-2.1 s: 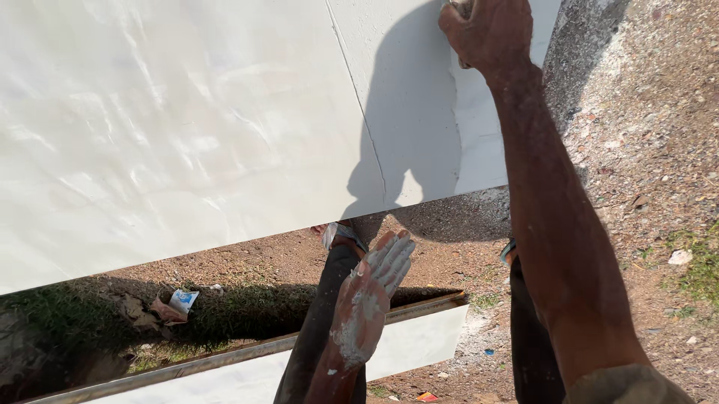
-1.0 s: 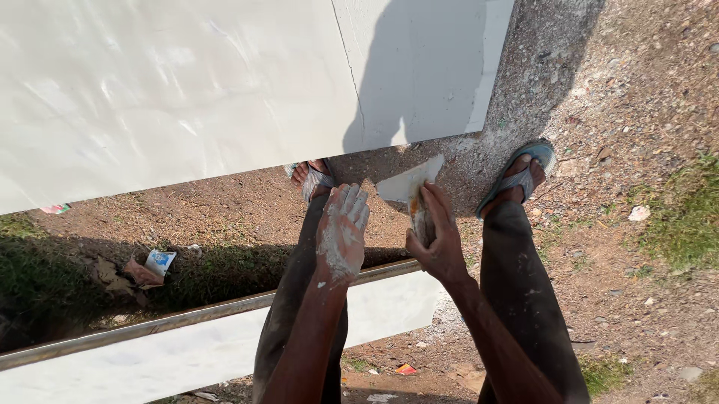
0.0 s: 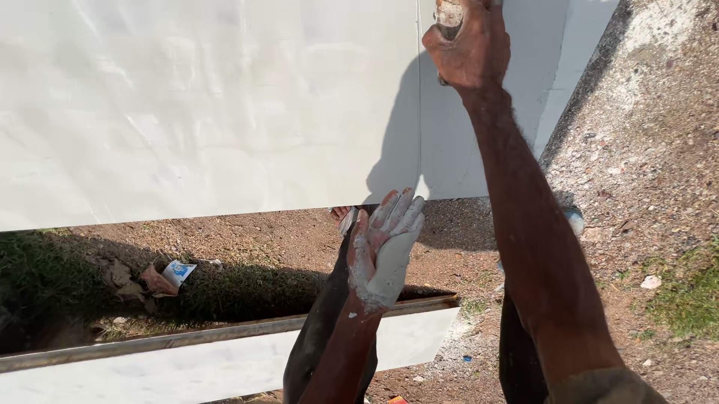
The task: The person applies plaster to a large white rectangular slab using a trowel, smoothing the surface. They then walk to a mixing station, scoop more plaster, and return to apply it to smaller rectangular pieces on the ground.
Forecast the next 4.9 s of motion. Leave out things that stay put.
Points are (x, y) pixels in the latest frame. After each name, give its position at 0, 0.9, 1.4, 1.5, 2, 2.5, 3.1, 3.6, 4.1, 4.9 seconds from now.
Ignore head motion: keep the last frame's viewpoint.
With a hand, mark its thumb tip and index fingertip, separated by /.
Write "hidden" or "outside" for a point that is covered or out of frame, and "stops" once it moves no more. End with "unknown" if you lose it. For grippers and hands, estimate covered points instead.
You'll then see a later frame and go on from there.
T-shaped plaster trowel: (449, 13) (436, 117) (500, 261) (551, 312) (475, 310) (517, 323) (573, 30) (587, 18) (582, 9) (572, 9)
lump of grey plaster: (393, 258) (367, 271) (388, 274) (417, 294) (441, 273) (435, 258) (436, 259) (450, 258) (443, 249) (445, 253)
left hand: (360, 214)/(396, 193) (334, 220)/(374, 198) (386, 240)/(400, 213) (411, 244)/(444, 227) (384, 249)/(436, 212) (388, 216)/(452, 202) (420, 210)/(444, 199) (433, 213)/(457, 203) (424, 205)/(448, 196) (428, 210)/(452, 199)
right hand: (440, 37)/outside (428, 157)/(443, 118) (508, 294)/(490, 254) (580, 353)/(526, 304) (482, 357)/(484, 305) (536, 340)/(506, 290) (557, 58)/(586, 13) (567, 59)/(609, 15) (564, 31)/outside (560, 32)/outside

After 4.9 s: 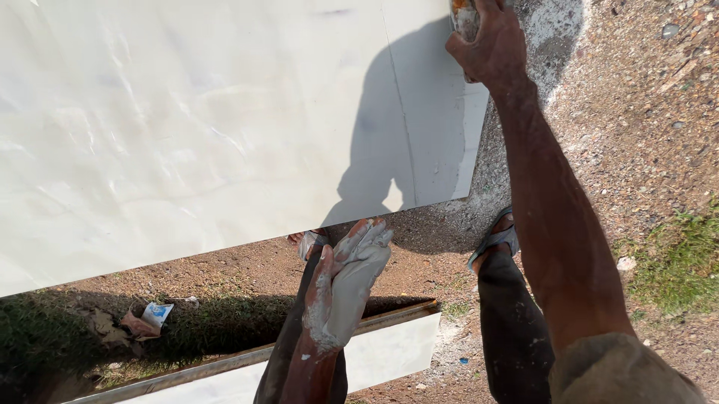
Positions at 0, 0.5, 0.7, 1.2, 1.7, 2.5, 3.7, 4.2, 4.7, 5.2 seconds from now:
T-shaped plaster trowel: (463, 13) (451, 107) (448, 157) (443, 206) (498, 336) (326, 69) (385, 15) (397, 125) (472, 292) (405, 325)
lump of grey plaster: (355, 283) (349, 295) (354, 304) (360, 314) (386, 333) (353, 281) (338, 275) (311, 283) (354, 291) (381, 278)
left hand: (325, 244)/(364, 223) (322, 250)/(364, 232) (329, 266)/(368, 244) (338, 281)/(368, 257) (354, 285)/(402, 271) (310, 246)/(351, 221) (299, 236)/(341, 217) (269, 245)/(313, 219) (337, 265)/(363, 237) (334, 261)/(370, 221)
right hand: (458, 37)/outside (444, 143)/(465, 106) (438, 190)/(458, 157) (429, 233)/(451, 209) (525, 385)/(471, 332) (357, 131)/(346, 73) (383, 47)/outside (396, 165)/(407, 126) (486, 329)/(460, 287) (409, 369)/(410, 321)

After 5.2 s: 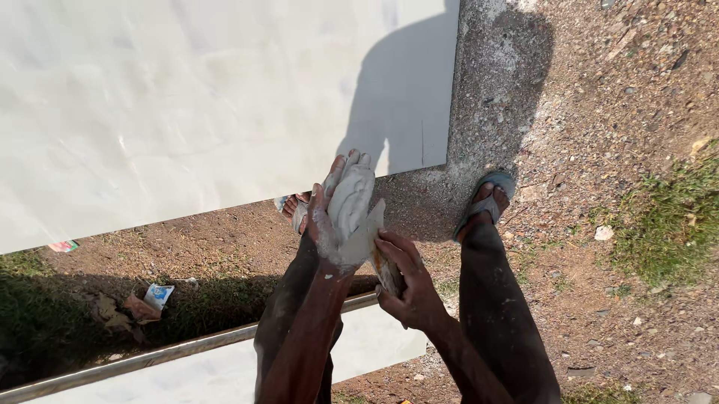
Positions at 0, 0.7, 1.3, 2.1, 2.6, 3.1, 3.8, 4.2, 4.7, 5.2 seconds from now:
T-shaped plaster trowel: (374, 245) (422, 1) (413, 30) outside outside outside outside outside outside outside
lump of grey plaster: (352, 202) (330, 200) (321, 202) (549, 323) hidden hidden outside outside outside outside
left hand: (309, 181)/(342, 155) (292, 165)/(334, 153) (285, 166)/(329, 154) (528, 245)/(609, 260) unknown
right hand: (379, 285)/(378, 239) (416, 12)/outside (414, 70)/(429, 40) outside outside outside outside outside outside outside

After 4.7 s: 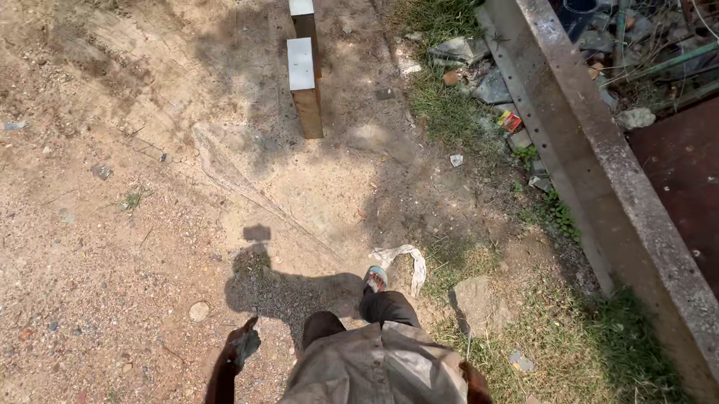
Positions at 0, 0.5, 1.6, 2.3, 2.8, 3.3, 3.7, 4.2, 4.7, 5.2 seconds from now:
T-shaped plaster trowel: (440, 296) (457, 102) hidden outside outside outside outside outside outside outside
lump of grey plaster: (248, 343) (284, 145) outside outside hidden hidden hidden outside outside outside
left hand: (257, 305)/(249, 324) (295, 128)/(286, 135) outside outside outside outside outside outside outside outside
right hand: (454, 347)/(450, 348) (453, 105)/(456, 105) outside outside outside outside outside outside outside outside

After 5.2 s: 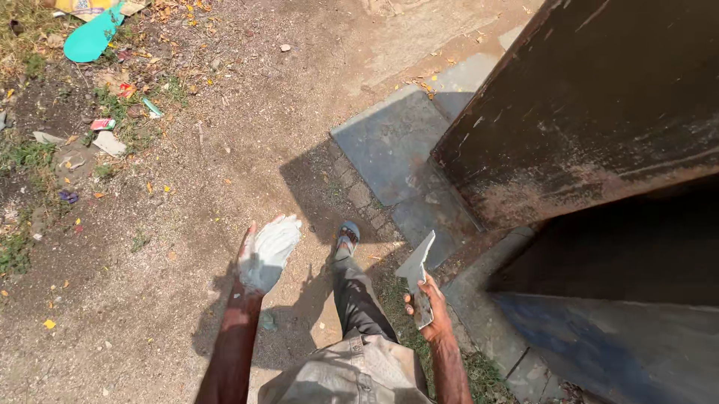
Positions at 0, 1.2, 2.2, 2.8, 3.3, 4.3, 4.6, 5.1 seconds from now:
T-shaped plaster trowel: (417, 275) outside outside outside outside outside outside outside
lump of grey plaster: (272, 251) outside outside outside outside outside outside outside
left hand: (257, 234)/(287, 227) outside outside outside outside outside outside outside
right hand: (419, 282)/(416, 267) outside outside outside outside outside outside outside

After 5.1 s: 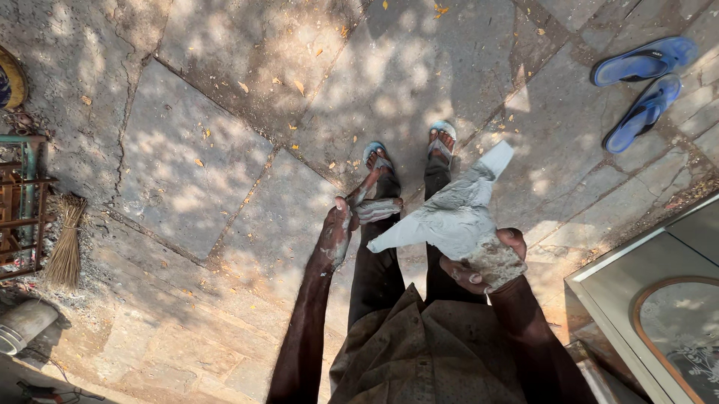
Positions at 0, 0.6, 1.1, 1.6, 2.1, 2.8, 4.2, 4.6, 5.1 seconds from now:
T-shaped plaster trowel: (458, 220) (471, 190) (462, 187) (430, 245) (455, 183) (413, 232) (428, 180) (321, 316) outside
lump of grey plaster: (455, 209) (462, 180) (453, 178) (419, 259) (447, 174) (399, 245) (399, 166) (305, 289) outside
left hand: (336, 196)/(368, 185) (366, 188)/(404, 172) (365, 195)/(409, 179) (393, 190)/(405, 201) (346, 168)/(373, 153) (357, 151)/(374, 158) (318, 170)/(359, 149) (255, 273)/(285, 202) outside
right hand: (507, 232)/(443, 220) (506, 214)/(461, 190) (497, 210)/(455, 182) (484, 249)/(434, 229) (494, 200)/(446, 181) (455, 236)/(410, 230) (444, 222)/(425, 168) (392, 338)/(321, 325) outside

